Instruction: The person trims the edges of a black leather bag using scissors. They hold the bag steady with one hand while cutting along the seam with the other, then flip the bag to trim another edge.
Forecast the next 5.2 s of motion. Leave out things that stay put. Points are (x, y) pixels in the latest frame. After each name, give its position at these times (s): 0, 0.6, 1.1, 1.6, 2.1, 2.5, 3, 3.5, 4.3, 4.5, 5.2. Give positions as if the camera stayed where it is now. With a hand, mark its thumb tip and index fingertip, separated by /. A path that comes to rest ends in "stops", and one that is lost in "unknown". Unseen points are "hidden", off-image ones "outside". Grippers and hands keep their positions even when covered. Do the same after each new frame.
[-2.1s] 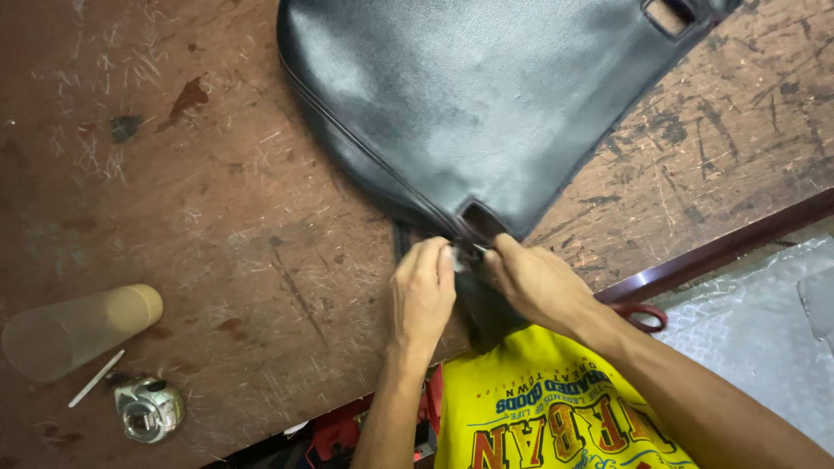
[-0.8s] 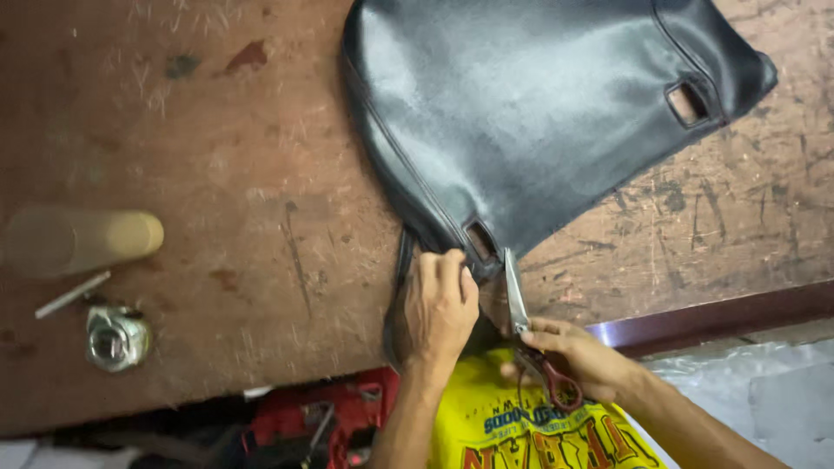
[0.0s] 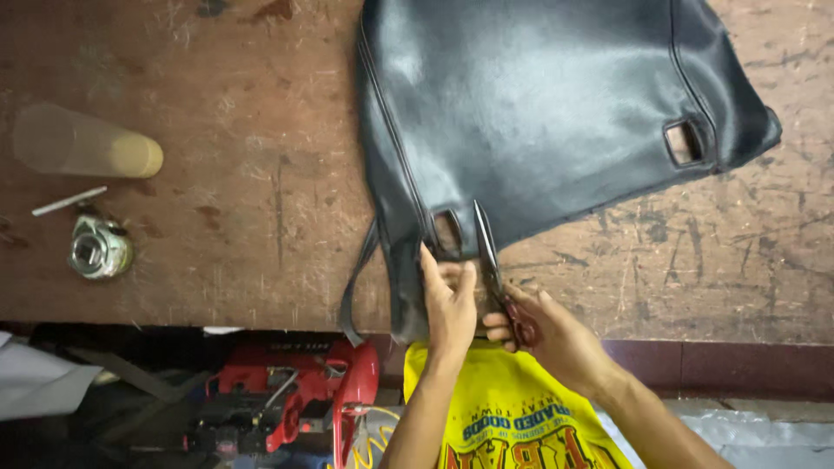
black leather bag: (534, 98) (531, 100) (517, 108) (509, 114) (509, 112) (510, 112) (506, 112) (509, 113) (504, 115) (506, 111) (478, 109)
red-handled scissors: (498, 284) (498, 304) (456, 307) (451, 314) (439, 309) (437, 307) (432, 305) (442, 314) (427, 303) (423, 304) (570, 194)
left hand: (469, 264)/(422, 243) (422, 240)/(412, 246) (421, 241)/(428, 228) (424, 252)/(431, 231) (425, 259)/(432, 233) (388, 242)/(426, 224) (388, 245)/(424, 226) (389, 242)/(423, 229) (394, 257)/(419, 242) (393, 258)/(419, 247) (377, 242)/(388, 253)
right hand: (536, 296)/(496, 293) (512, 356)/(489, 328) (477, 349)/(452, 342) (479, 332)/(447, 349) (473, 339)/(434, 343) (465, 342)/(433, 341) (451, 349)/(427, 336) (457, 352)/(442, 352) (453, 335)/(427, 337) (435, 341)/(417, 336) (570, 248)/(585, 213)

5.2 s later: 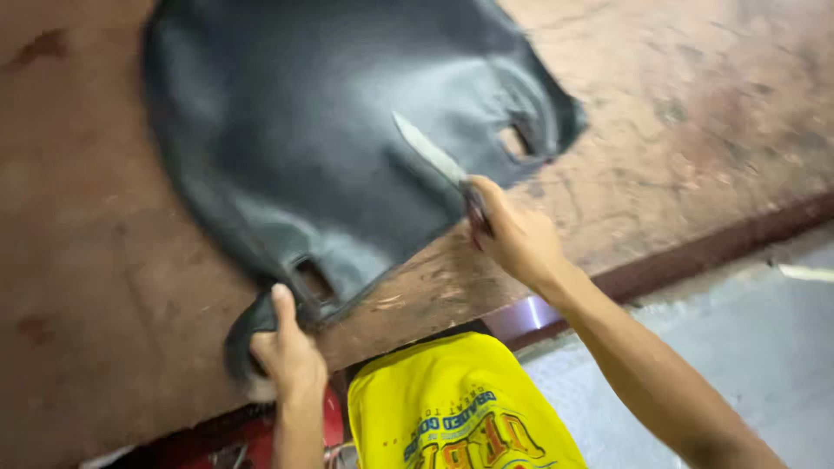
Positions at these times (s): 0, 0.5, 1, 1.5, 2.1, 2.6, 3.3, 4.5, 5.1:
black leather bag: (341, 117) (364, 122) (354, 122) (362, 122) (329, 126) (333, 151) (342, 91) (318, 64) (330, 74)
red-handled scissors: (459, 180) (465, 168) (465, 168) (455, 165) (562, 183) (580, 190) (597, 171) (575, 238) (581, 228)
left hand: (278, 290)/(296, 296) (263, 300)/(286, 315) (224, 276)/(249, 286) (333, 349)/(325, 351) (340, 312)/(321, 265) (468, 264)/(463, 241) (565, 157)/(559, 153) (506, 161)/(532, 157) (530, 154)/(534, 149)
right hand: (475, 232)/(477, 194) (406, 249)/(403, 224) (331, 324)/(306, 286) (414, 141)/(438, 99) (510, 145)/(530, 153) (553, 182)/(557, 193) (579, 142)/(578, 159) (530, 203)/(537, 203) (556, 218)/(549, 190)

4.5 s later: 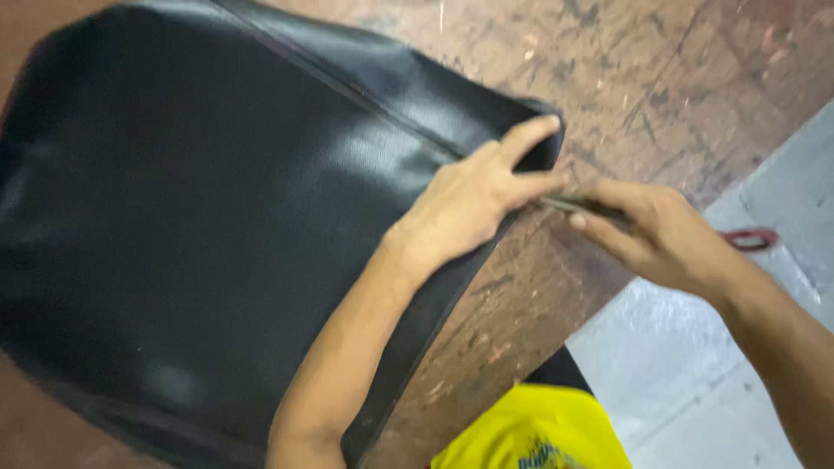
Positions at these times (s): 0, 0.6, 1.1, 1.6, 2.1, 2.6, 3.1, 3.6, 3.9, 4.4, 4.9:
black leather bag: (228, 221) (252, 207) (270, 190) (260, 186) (272, 174) (270, 173) (264, 178) (257, 183) (261, 181) (267, 188) (258, 192)
red-handled scissors: (652, 224) (647, 187) (668, 179) (674, 189) (670, 184) (657, 190) (658, 190) (644, 188) (649, 193) (652, 191) (650, 183)
left hand: (521, 199)/(556, 181) (547, 154)/(550, 147) (546, 152)/(541, 140) (547, 164)/(537, 152) (550, 155)/(535, 148) (549, 154)/(535, 146) (548, 152)/(533, 145) (547, 152)/(532, 144) (550, 151)/(530, 144) (549, 146)/(532, 140) (551, 145)/(533, 138)
right hand: (575, 224)/(583, 210) (614, 205)/(587, 167) (591, 188)/(577, 168) (586, 197)/(587, 192) (570, 188)/(583, 173) (583, 203)/(593, 186) (588, 205)/(592, 187) (570, 197)/(581, 188) (564, 190)/(601, 197) (595, 203)/(591, 180) (595, 187)/(596, 168)

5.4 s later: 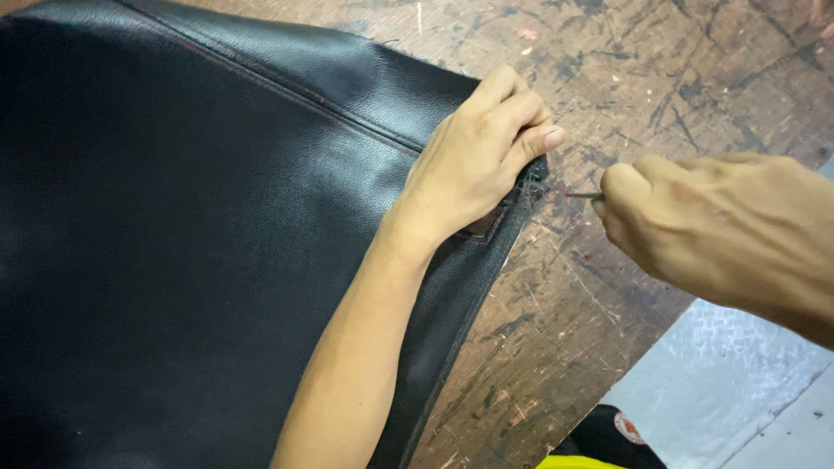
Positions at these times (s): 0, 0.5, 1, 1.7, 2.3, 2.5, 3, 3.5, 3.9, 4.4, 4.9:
red-handled scissors: (730, 202) (716, 179) (700, 179) (765, 179) (713, 163) (704, 162) (697, 157) (707, 145) (696, 133) (701, 134) (682, 210)
left hand: (561, 136)/(538, 128) (561, 131)/(540, 126) (560, 131)/(539, 126) (551, 175)/(540, 154) (549, 141)/(534, 131) (548, 138)/(533, 128) (542, 117)/(523, 114) (539, 103)/(518, 100) (538, 106)/(521, 99) (526, 90)/(507, 93) (505, 67)/(490, 76)
right hand: (601, 224)/(649, 210) (628, 200)/(626, 179) (601, 174)/(607, 164) (663, 204)/(622, 175) (621, 184)/(605, 169) (610, 178)/(592, 156) (578, 164)/(610, 146) (602, 168)/(606, 148) (600, 155)/(589, 129) (582, 161)/(631, 143) (523, 224)/(555, 215)

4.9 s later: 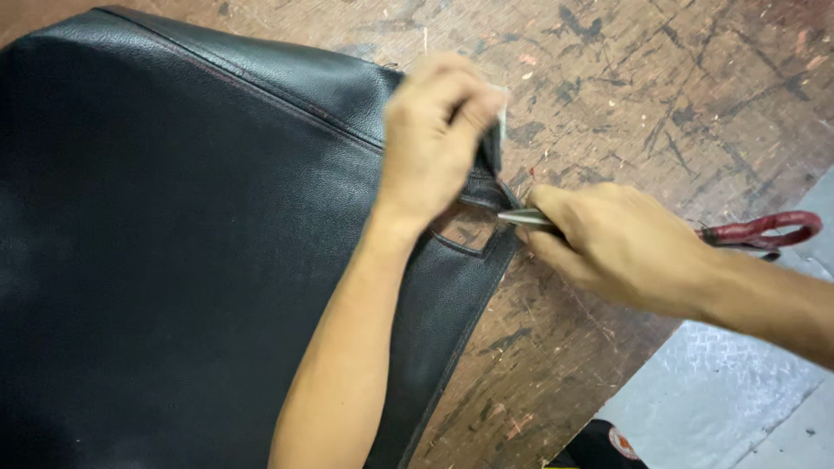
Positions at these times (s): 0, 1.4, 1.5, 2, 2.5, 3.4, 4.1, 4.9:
black leather bag: (189, 234) (165, 239) stops
red-handled scissors: (671, 231) (667, 91) (661, 119) (671, 122) (653, 117) (658, 91) (645, 68) (646, 192)
left hand: (508, 94)/(493, 101) (507, 134)/(484, 140) (506, 122)/(488, 132) (504, 119)/(487, 129) (503, 118)/(486, 127) (491, 97)/(478, 109) (492, 95)/(478, 109) (485, 89)/(475, 103)
right hand: (522, 239)/(552, 231) (523, 126)/(552, 44) (558, 139)/(569, 104) (578, 161)/(573, 144) (567, 156)/(524, 121) (564, 140)/(543, 110) (531, 134)/(534, 95) (491, 228)/(522, 223)

